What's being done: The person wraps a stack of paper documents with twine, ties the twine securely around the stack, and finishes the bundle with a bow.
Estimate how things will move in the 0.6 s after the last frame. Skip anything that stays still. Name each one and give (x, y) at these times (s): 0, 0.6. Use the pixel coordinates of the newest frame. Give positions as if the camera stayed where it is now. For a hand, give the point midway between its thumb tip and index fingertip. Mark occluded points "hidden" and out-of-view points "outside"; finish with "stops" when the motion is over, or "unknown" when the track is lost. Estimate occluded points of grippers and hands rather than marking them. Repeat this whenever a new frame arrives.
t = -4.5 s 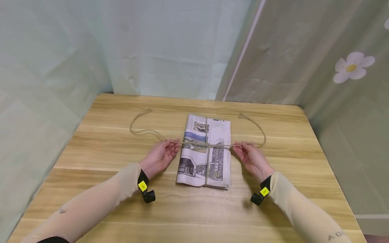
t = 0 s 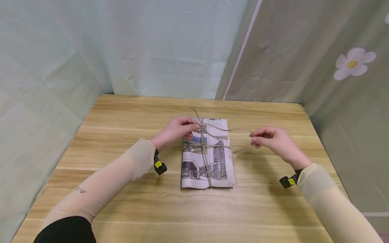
right hand: (245, 139) (221, 144)

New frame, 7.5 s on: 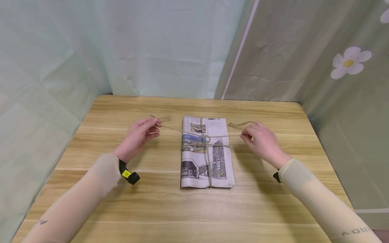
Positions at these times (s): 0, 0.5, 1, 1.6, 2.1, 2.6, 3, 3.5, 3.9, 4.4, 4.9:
left hand: (152, 122) (141, 132) (138, 136) (135, 137) (130, 127) (134, 134) (161, 167) (164, 146) (170, 132) (178, 129) (181, 132)
right hand: (235, 137) (242, 142) (245, 148) (246, 145) (256, 140) (255, 141) (243, 143) (227, 147) (223, 146) (222, 136) (192, 117)

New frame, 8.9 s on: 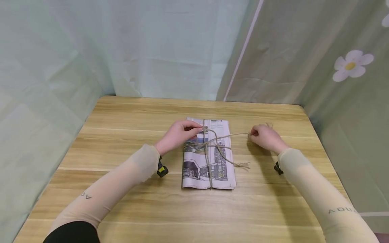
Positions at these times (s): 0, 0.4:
right hand: (244, 136) (232, 111)

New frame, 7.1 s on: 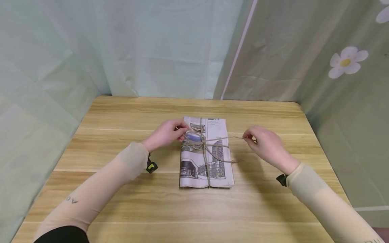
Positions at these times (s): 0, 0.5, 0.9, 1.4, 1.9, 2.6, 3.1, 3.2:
left hand: (181, 131) (178, 136) (178, 137) (177, 138) (177, 139) (179, 148) (178, 139) (180, 136)
right hand: (238, 139) (252, 142) (238, 142) (213, 149) (212, 145) (201, 131) (200, 136) (200, 136)

